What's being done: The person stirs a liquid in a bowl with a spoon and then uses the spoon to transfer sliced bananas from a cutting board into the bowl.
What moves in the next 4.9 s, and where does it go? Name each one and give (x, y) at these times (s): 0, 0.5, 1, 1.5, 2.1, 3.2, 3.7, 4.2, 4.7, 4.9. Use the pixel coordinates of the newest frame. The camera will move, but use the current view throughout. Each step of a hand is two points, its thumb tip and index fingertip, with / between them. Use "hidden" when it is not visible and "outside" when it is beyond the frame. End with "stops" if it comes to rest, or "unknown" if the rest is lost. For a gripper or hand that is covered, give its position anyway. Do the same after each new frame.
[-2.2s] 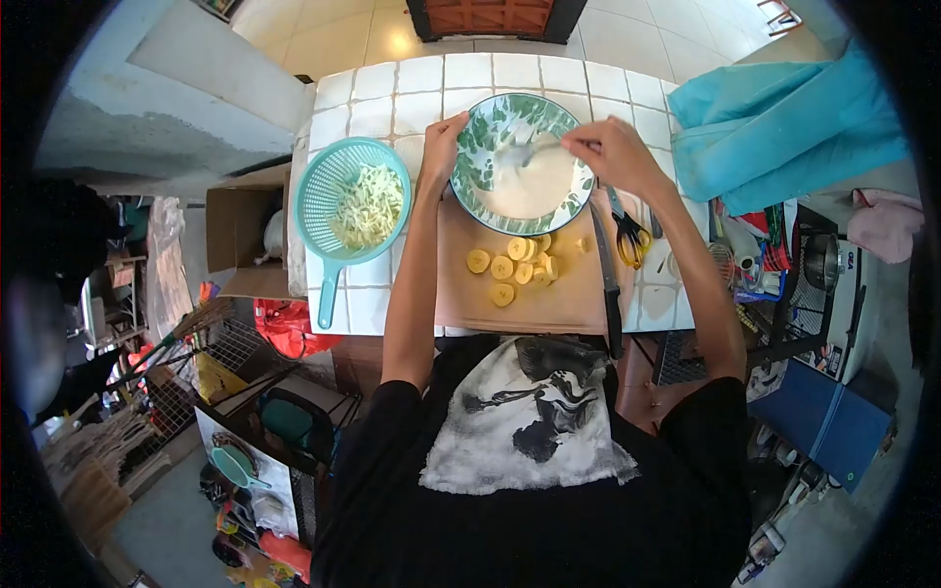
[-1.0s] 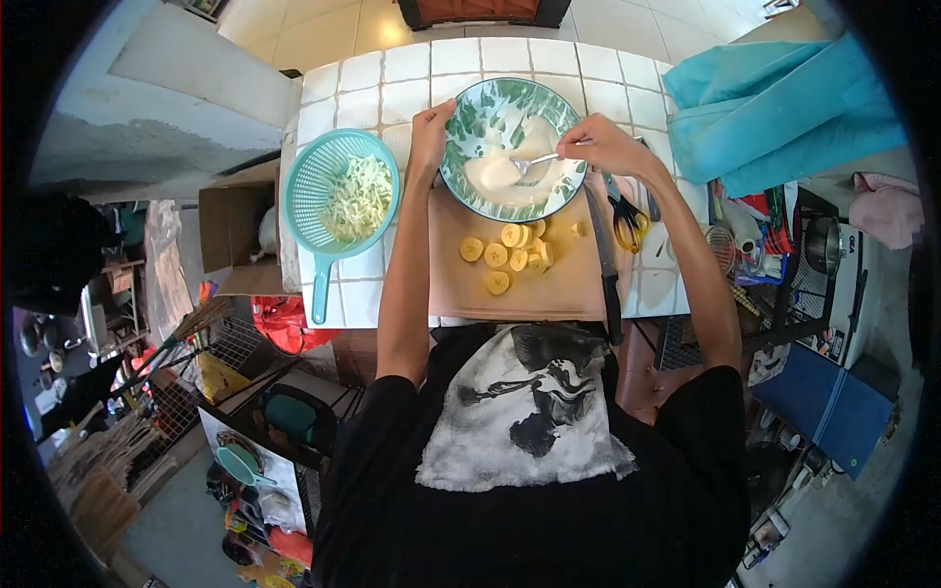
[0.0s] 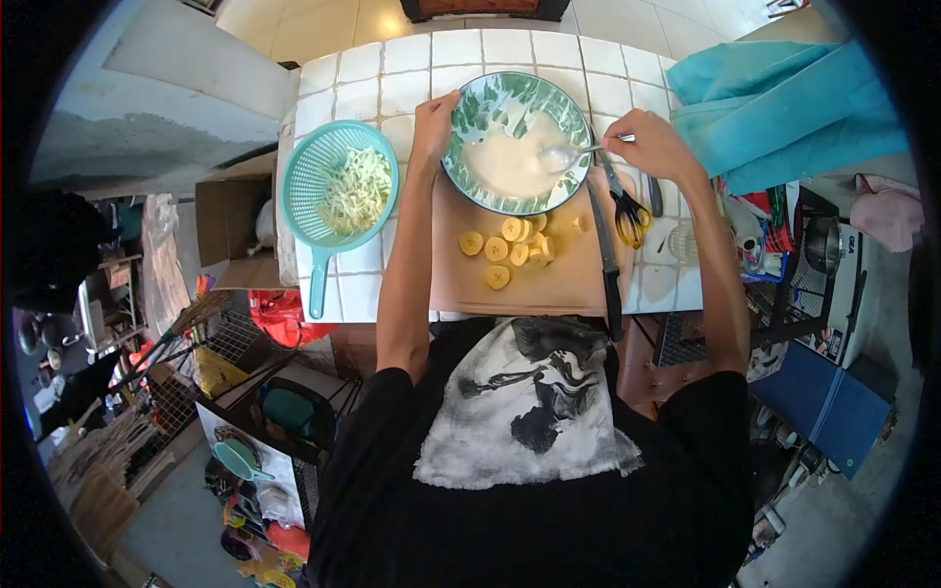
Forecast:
metal spoon: (582, 150) (564, 140) (557, 160) (551, 159) (545, 160) (562, 144) (547, 160) (544, 155) (540, 161) (551, 132)
right hand: (610, 140)/(613, 138) (586, 135)/(585, 135) (575, 151)/(577, 149) (569, 157)/(568, 156) (574, 151)/(571, 147) (578, 140)/(578, 140) (572, 152)/(573, 149) (572, 151)/(570, 147) (566, 157)/(564, 154) (572, 132)/(574, 130)

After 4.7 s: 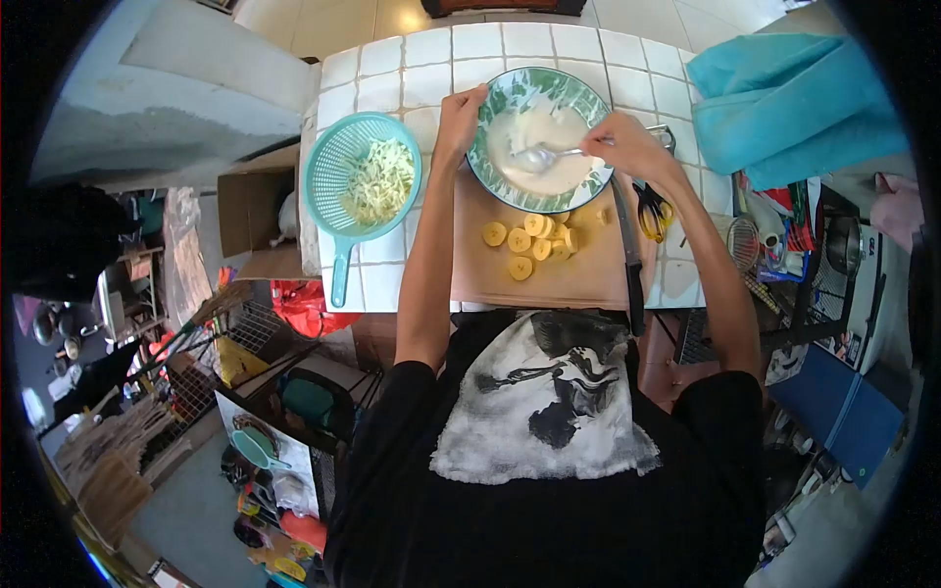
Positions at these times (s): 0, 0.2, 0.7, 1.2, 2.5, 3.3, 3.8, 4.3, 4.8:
metal spoon: (562, 153) (573, 123) (556, 135) (559, 127) (574, 131) (544, 136) (581, 109) (617, 119) (578, 164)
right hand: (587, 148)/(586, 146) (594, 124)/(596, 122) (578, 130)/(582, 126) (583, 132)/(586, 130) (599, 133)/(600, 131) (571, 131)/(570, 127) (605, 118)/(604, 115) (640, 110)/(642, 104) (594, 160)/(592, 162)

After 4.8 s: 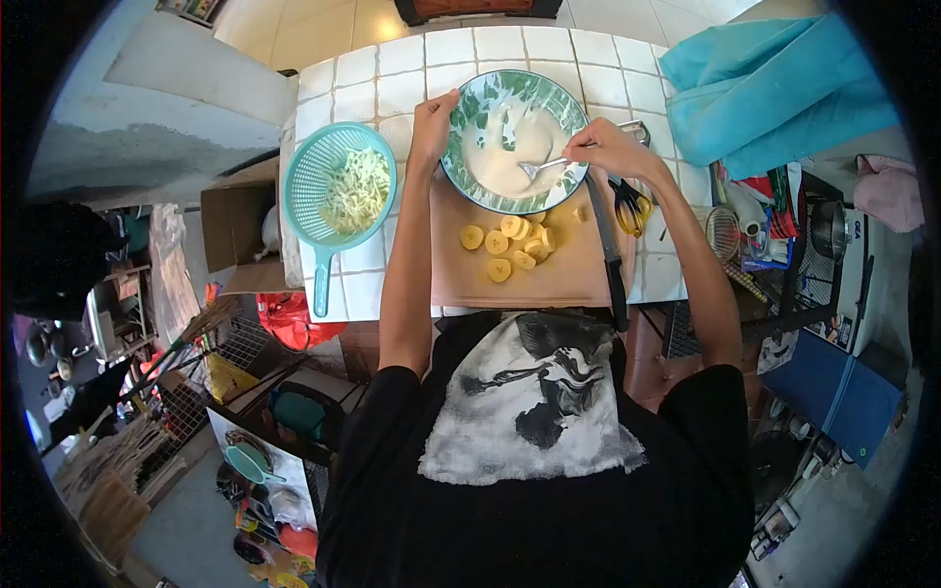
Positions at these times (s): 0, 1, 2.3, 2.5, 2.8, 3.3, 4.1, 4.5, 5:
metal spoon: (553, 163) (590, 144) (538, 127) (528, 155) (560, 111) (532, 109) (550, 105) (528, 100) (559, 88)
right hand: (568, 158)/(567, 160) (609, 133)/(611, 129) (555, 132)/(558, 130) (549, 151)/(551, 146) (580, 115)/(584, 111) (550, 115)/(548, 112) (572, 109)/(571, 106) (550, 104)/(548, 99) (574, 92)/(574, 87)

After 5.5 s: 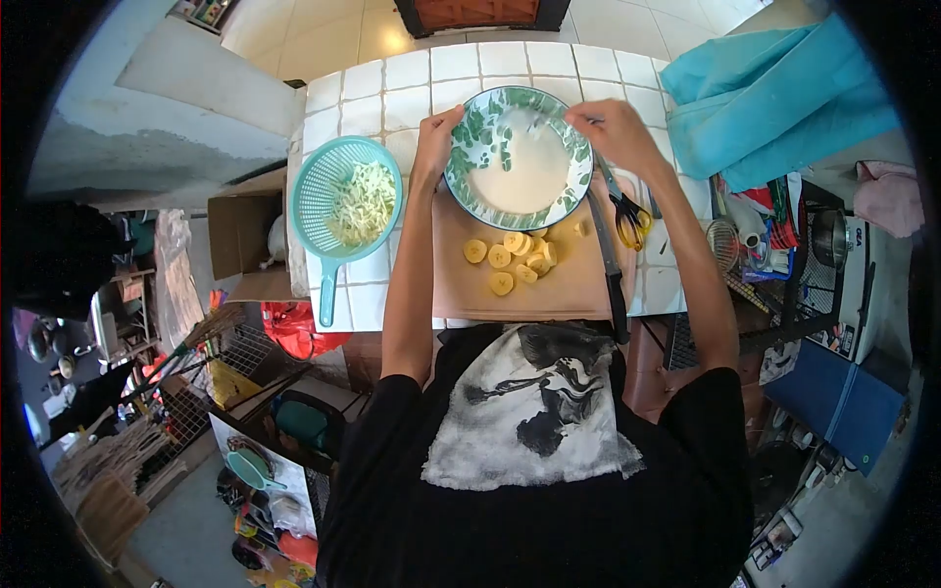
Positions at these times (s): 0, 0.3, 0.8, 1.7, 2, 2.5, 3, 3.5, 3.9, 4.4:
metal spoon: (559, 121) (557, 131) (587, 134) (562, 157) (585, 157) (529, 172) (548, 139) (543, 137) (520, 159) (537, 136)
right hand: (575, 115)/(573, 110) (576, 136)/(575, 132) (610, 134)/(610, 128) (585, 151)/(584, 149) (604, 150)/(606, 147) (543, 173)/(545, 171) (569, 141)/(572, 135) (567, 137)/(563, 134) (549, 153)/(546, 149) (552, 140)/(549, 137)

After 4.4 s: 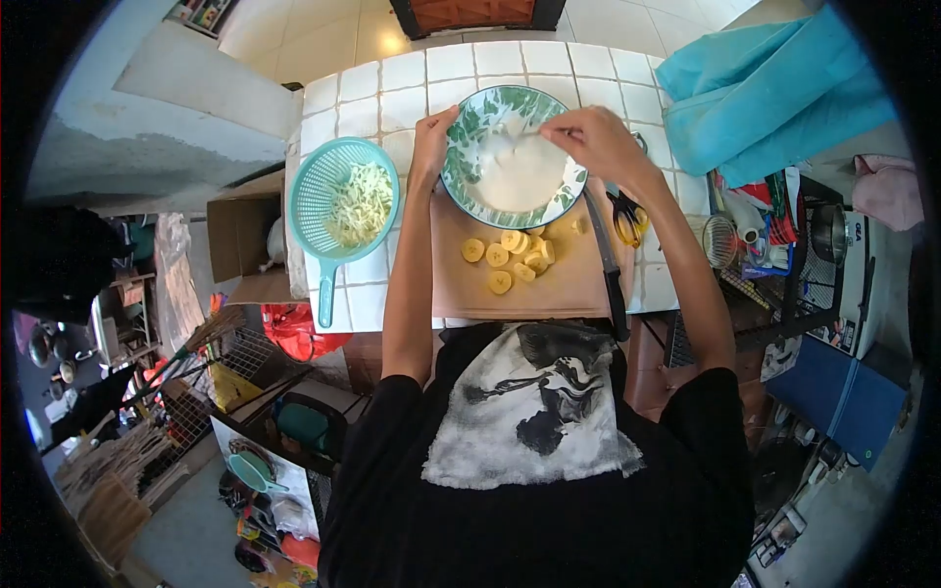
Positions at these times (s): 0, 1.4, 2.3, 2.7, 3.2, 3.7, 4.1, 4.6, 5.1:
metal spoon: (532, 134) (543, 116) (511, 135) (510, 159) (575, 116) (545, 127) (537, 153) (520, 124) (544, 115)
right hand: (547, 137)/(545, 134) (553, 120)/(551, 117) (536, 142)/(534, 140) (538, 158)/(532, 155) (603, 121)/(599, 114) (574, 130)/(572, 128) (566, 140)/(562, 136) (544, 120)/(540, 119) (564, 115)/(560, 112)

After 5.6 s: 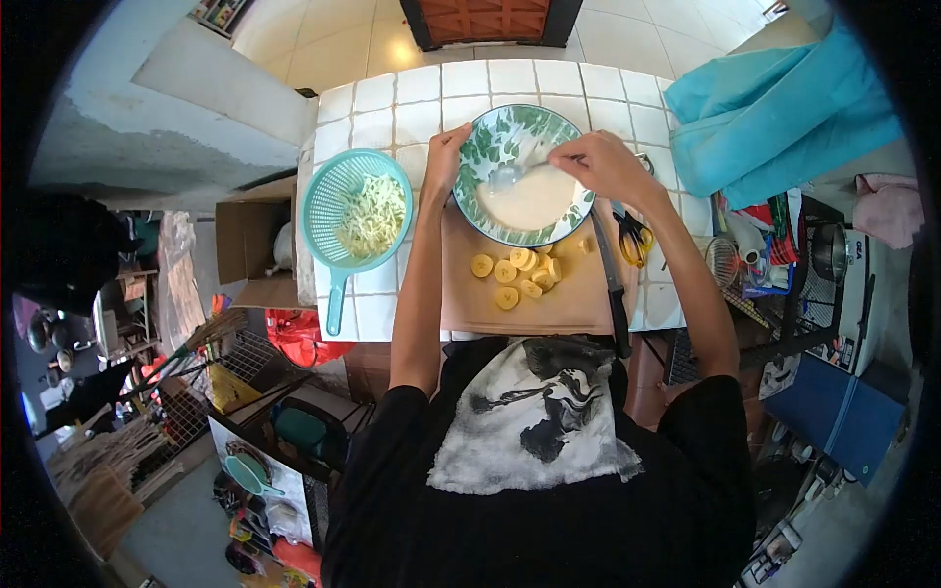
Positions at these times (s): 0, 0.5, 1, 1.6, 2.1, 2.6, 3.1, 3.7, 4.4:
metal spoon: (532, 166) (572, 139) (555, 172) (544, 170) (562, 148) (587, 142) (578, 138) (572, 179) (592, 153)
right hand: (558, 162)/(556, 159) (593, 150)/(588, 145) (582, 172)/(579, 168) (575, 161)/(569, 155) (586, 156)/(583, 150) (610, 149)/(609, 143) (596, 151)/(591, 148) (594, 176)/(590, 173) (617, 147)/(616, 143)

